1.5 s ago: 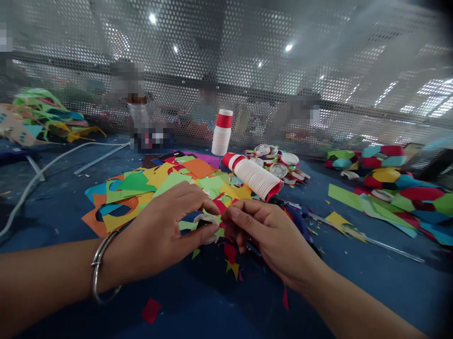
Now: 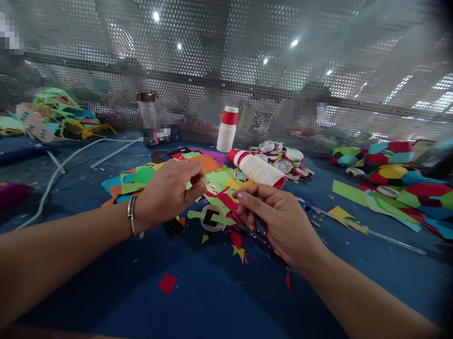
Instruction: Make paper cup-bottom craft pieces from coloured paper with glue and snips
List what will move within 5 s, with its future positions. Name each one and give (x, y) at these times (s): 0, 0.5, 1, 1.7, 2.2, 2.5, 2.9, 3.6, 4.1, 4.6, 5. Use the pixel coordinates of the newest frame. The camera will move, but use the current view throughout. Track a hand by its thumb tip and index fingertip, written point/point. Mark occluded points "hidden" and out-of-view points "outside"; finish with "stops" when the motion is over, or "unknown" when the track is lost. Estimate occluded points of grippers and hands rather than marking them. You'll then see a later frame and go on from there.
white cup bottom with green strip and black square: (213, 218) (213, 217) (212, 209) (214, 211) (212, 212) (207, 224) stops
left hand: (207, 180)/(201, 186) (212, 233)/(221, 200) (211, 220)/(221, 190) (212, 223)/(223, 197) (214, 224)/(216, 210) (209, 239)/(211, 223) (202, 197)/(197, 191) (166, 235)/(167, 222) (158, 232)/(159, 226) (150, 224)/(161, 221) (170, 209)/(165, 205)
right hand: (236, 193)/(234, 200) (228, 211)/(232, 216) (228, 209)/(232, 210) (229, 210)/(233, 212) (235, 206)/(239, 208) (251, 185)/(255, 194) (253, 184)/(255, 191) (257, 183)/(259, 188) (260, 186)/(263, 192) (311, 236)/(315, 241) (319, 240)/(316, 243)

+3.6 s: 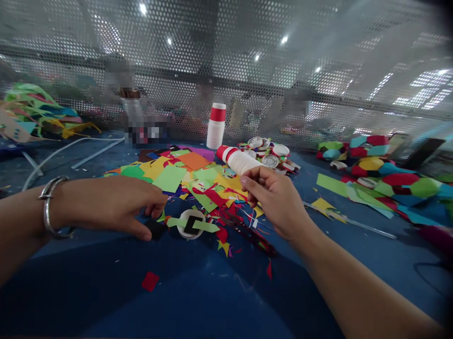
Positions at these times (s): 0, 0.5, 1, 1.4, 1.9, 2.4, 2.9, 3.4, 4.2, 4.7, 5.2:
left hand: (149, 233)/(151, 221) (142, 231)/(142, 225) (133, 223)/(144, 219) (154, 207)/(150, 203) (181, 194)/(169, 195) (181, 194)/(168, 196) (176, 187)/(172, 191) (185, 247)/(196, 210) (167, 176)/(164, 172) (179, 193)/(170, 165) (164, 170)/(151, 178)
right hand: (239, 179)/(242, 183) (243, 181)/(246, 187) (292, 227)/(296, 232) (299, 230)/(297, 233) (300, 223)/(298, 226) (297, 215)/(294, 216) (282, 225)/(281, 225) (230, 200)/(229, 203) (237, 192)/(237, 194) (237, 189)/(237, 192) (237, 188)/(239, 191)

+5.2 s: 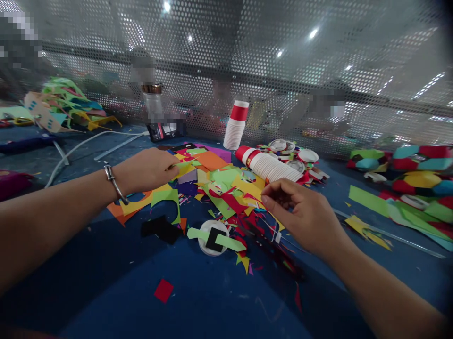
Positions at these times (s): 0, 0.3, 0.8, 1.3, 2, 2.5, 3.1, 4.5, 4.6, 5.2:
light green paper rectangle: (186, 176) (205, 154) (209, 162) (180, 165) (191, 169) stops
yellow paper scrap with cut-outs: (185, 168) (210, 167) (231, 198) (231, 198) (232, 200) (205, 181) (189, 195) stops
left hand: (182, 169)/(169, 177) (195, 156)/(186, 166) (198, 165)/(196, 161) (183, 159)/(178, 152) (225, 202)/(225, 183) (200, 180)/(204, 157) (185, 178)/(181, 176) (185, 179)/(181, 182) stops
right hand: (263, 197)/(264, 200) (263, 197)/(263, 200) (263, 196)/(263, 202) (266, 196)/(265, 201) (267, 195)/(267, 198) (276, 189)/(276, 189) (294, 181)/(294, 182) (319, 178)/(327, 182) (319, 177)/(328, 181) (316, 172)/(321, 175)

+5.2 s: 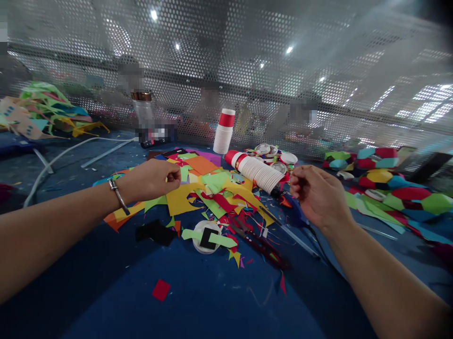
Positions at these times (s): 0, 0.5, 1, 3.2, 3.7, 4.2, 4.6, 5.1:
orange paper square: (202, 165) (202, 165) (202, 165) (202, 165) (210, 169) (210, 167) (228, 153) (228, 238)
right hand: (293, 172)/(297, 175) (288, 174)/(294, 177) (287, 174)/(293, 178) (275, 182)/(275, 185) (274, 183)/(274, 185) stops

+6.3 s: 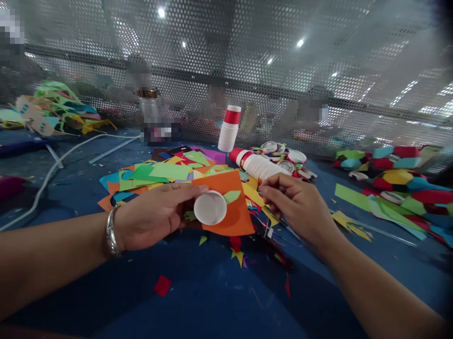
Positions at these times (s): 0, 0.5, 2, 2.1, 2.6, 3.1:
white cup bottom with green strip and black square: (210, 207) (214, 253) (207, 273) stops
orange paper square: (225, 202) (213, 259) (212, 268) (212, 268) (203, 263) (201, 257)
left hand: (210, 185)/(215, 196) (226, 223)/(216, 243) (207, 301)/(216, 256) (208, 300)/(216, 256) (182, 281)/(195, 239) (184, 281)/(191, 243)
right hand: (259, 186)/(262, 193) (229, 215)/(233, 220) (227, 228)/(229, 234) (227, 229)/(229, 234) (221, 238)/(225, 228) (198, 301)/(206, 268)

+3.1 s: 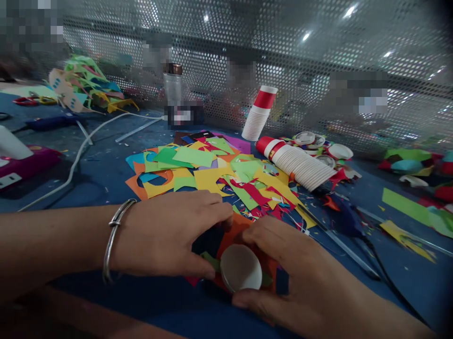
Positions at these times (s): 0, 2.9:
orange paper square: (246, 259) (256, 266)
left hand: (216, 276)/(223, 237) (238, 285)/(241, 291)
right hand: (235, 302)/(240, 266) (355, 219)/(360, 213)

